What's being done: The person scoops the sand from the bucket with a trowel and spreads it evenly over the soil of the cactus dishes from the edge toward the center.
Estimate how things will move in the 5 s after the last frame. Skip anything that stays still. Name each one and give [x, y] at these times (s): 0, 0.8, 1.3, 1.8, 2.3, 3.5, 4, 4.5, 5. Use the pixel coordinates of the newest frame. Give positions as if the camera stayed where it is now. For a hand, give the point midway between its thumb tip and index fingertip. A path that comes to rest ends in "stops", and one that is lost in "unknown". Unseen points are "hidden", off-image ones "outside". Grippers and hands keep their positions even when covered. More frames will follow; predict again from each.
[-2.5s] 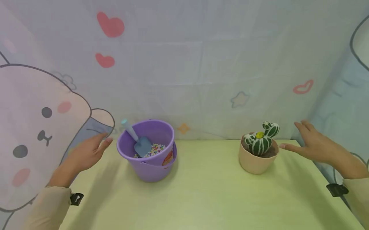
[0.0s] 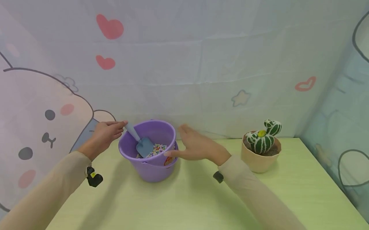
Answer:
light blue plastic trowel: [140, 141] [139, 140] [140, 140] [140, 140] [141, 135] [151, 132] [153, 136] stops
left hand: [127, 122] [130, 123] [133, 124] [136, 124] [137, 120] [153, 115] [155, 120] [155, 123] [156, 124]

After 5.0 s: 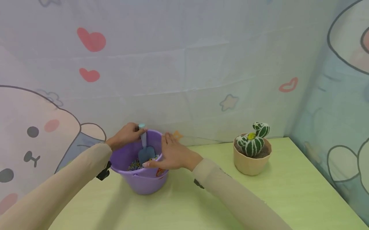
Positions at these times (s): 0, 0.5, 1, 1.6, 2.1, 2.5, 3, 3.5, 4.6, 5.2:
light blue plastic trowel: [145, 146] [146, 150] [150, 151] [149, 152] [149, 151] [145, 152] [139, 150] [135, 151] [122, 147] [117, 147]
left hand: [147, 133] [148, 135] [153, 136] [152, 137] [152, 137] [145, 134] [136, 131] [127, 132] [106, 134] [98, 134]

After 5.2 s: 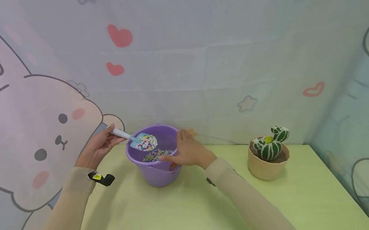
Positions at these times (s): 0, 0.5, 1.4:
light blue plastic trowel: [135, 139] [140, 140] [163, 135]
left hand: [119, 126] [123, 126] [145, 120]
right hand: [170, 142] [171, 142] [205, 143]

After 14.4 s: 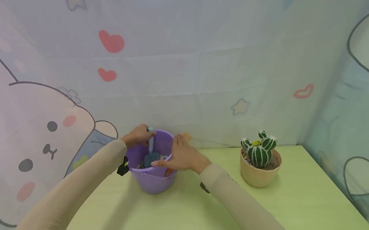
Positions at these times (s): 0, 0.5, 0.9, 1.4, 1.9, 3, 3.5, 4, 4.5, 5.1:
light blue plastic trowel: [151, 151] [155, 152] [157, 151] [156, 151] [154, 151] [150, 146] [140, 140] [136, 142] [134, 144] [145, 141]
left hand: [154, 134] [159, 136] [160, 136] [157, 135] [152, 132] [140, 128] [126, 126] [119, 128] [118, 130] [127, 127]

